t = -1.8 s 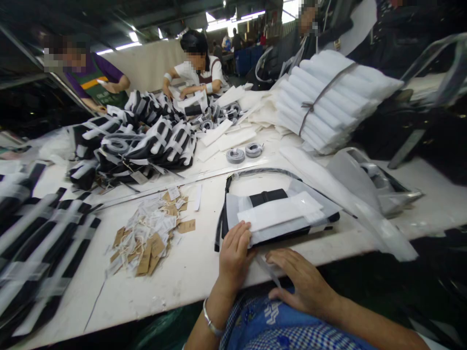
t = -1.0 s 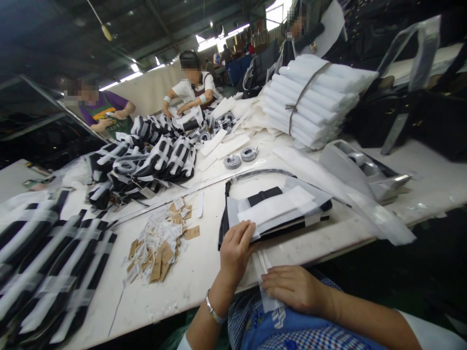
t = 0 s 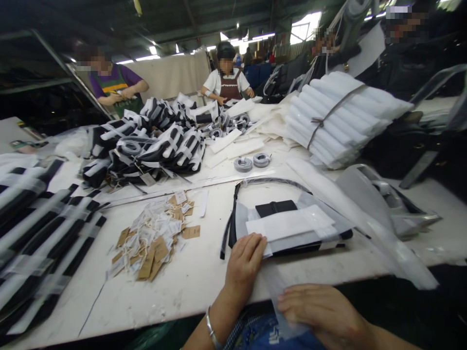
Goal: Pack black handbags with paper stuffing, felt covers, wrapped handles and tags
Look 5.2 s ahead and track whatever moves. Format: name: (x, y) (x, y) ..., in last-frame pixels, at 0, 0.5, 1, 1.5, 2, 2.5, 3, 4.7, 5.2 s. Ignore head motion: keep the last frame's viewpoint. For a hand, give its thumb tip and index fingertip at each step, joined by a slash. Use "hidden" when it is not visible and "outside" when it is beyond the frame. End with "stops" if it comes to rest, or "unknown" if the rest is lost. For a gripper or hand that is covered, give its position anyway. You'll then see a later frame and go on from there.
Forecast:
translucent wrapping strip: (279, 295) (276, 306) (276, 306) (275, 311) (279, 321) (261, 240) (259, 233) stops
left hand: (260, 253)/(266, 240) (261, 253)/(266, 241) (253, 263)/(263, 252) (255, 262)/(263, 251) (256, 260)/(265, 253) (254, 257)/(261, 254) (251, 256)/(260, 246) (246, 253)/(261, 242) (248, 252)/(263, 241)
right hand: (300, 320)/(285, 319) (283, 257)/(267, 247) (287, 254)/(267, 248) (282, 309)/(270, 304) (294, 326)/(274, 322) (267, 228)/(256, 229) (256, 225)/(259, 220) (438, 174)/(432, 189) (459, 236)/(444, 240)

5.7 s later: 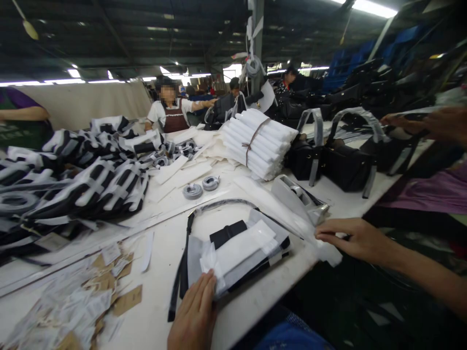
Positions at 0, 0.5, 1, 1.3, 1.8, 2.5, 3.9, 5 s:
black handbag with white felt cover: (236, 249) (236, 249) (236, 249) (236, 249) (236, 249) (236, 249) (238, 252) (200, 291)
translucent wrapping strip: (211, 263) (211, 263) (211, 263) (211, 263) (211, 263) (211, 263) (215, 274) hidden
left hand: (203, 300)/(215, 277) (203, 296)/(215, 277) (203, 288)/(214, 279) (202, 289)/(214, 274) (203, 291)/(213, 273) (205, 296)/(213, 270) (193, 212)/(193, 213) (140, 236)/(175, 226)
right hand: (321, 238)/(315, 237) (212, 262)/(213, 264) (210, 263)/(210, 256) (208, 264)/(210, 244) (203, 252)/(210, 240) (202, 251)/(209, 247) (262, 234)/(260, 220) (191, 179)/(177, 188)

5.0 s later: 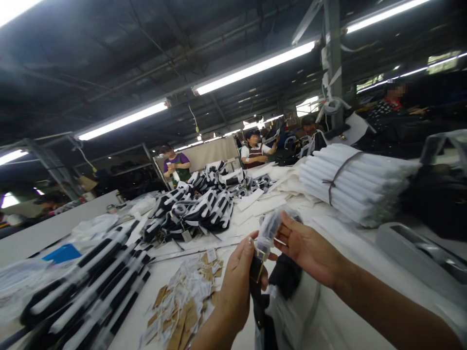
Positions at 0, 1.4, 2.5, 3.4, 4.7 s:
black handbag with white felt cover: (290, 287) (299, 314) (300, 308) (306, 308) (316, 301)
left hand: (253, 238)/(267, 241) (263, 284)/(278, 311) (254, 283)/(269, 291) (266, 263)/(282, 281) (278, 263)/(279, 256)
right hand: (280, 211)/(270, 216) (294, 226)/(268, 229) (277, 257)/(264, 236) (291, 235)/(281, 232) (294, 231)/(304, 245)

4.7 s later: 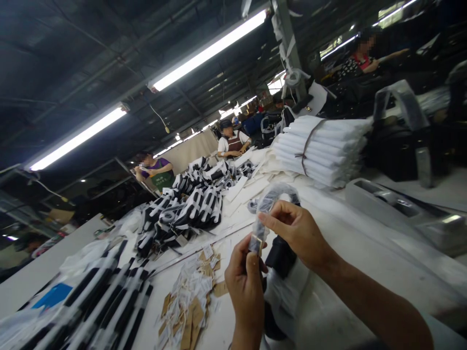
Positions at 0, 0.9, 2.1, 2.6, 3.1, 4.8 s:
black handbag with white felt cover: (285, 274) (285, 260) (269, 240) (264, 247) (260, 254) hidden
coiled strap in translucent wrap: (266, 198) (266, 198) (266, 198) (267, 188) (283, 227) hidden
left hand: (253, 248)/(256, 240) (233, 263)/(244, 246) (234, 240)/(245, 252) unknown
right hand: (259, 215)/(273, 225) (247, 291)/(238, 271) (264, 172)/(266, 184) (272, 194)/(272, 194) (289, 219)/(296, 237) (450, 184)/(436, 187)

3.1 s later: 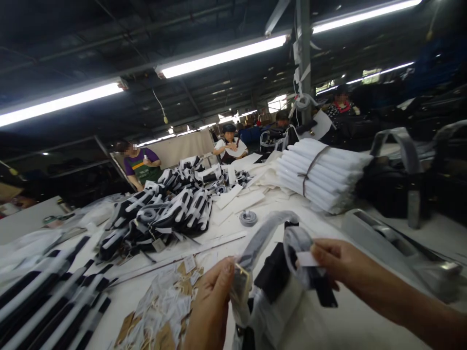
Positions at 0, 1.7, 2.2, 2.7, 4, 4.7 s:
black handbag with white felt cover: (279, 290) hidden hidden (298, 280) (302, 336) (293, 336)
coiled strap in translucent wrap: (301, 255) hidden hidden (256, 256) (266, 249) hidden
brown and white paper strip: hidden (436, 242) (407, 237) (387, 208) (257, 247) (294, 293)
right hand: (312, 247)/(312, 268) (454, 232)/(437, 231) (445, 252)/(437, 256) (414, 226)/(402, 229) (293, 271)/(270, 260) (303, 288)/(279, 266)

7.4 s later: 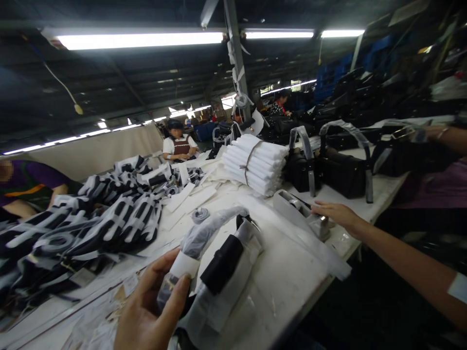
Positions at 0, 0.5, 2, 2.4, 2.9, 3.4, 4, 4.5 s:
black handbag with white felt cover: (223, 276) (224, 276) (209, 310) (213, 307) (218, 309) (198, 280) (213, 267) (228, 265)
brown and white paper strip: (185, 265) (185, 267) (192, 266) (196, 267) (204, 273) (185, 272) (200, 258) (211, 258)
left hand: (183, 271)/(174, 255) (183, 269)/(175, 253) (192, 278)/(188, 260) (200, 277)/(193, 261) (216, 296)/(182, 254) (146, 310)/(161, 277) (189, 296)/(179, 265) (207, 305)/(203, 276)
right hand: (312, 207)/(312, 214) (333, 233)/(333, 233) (201, 270)/(217, 282) (214, 266)/(216, 227) (198, 261)/(211, 224) (240, 266)/(235, 255) (214, 259)/(204, 263) (210, 256)/(204, 253)

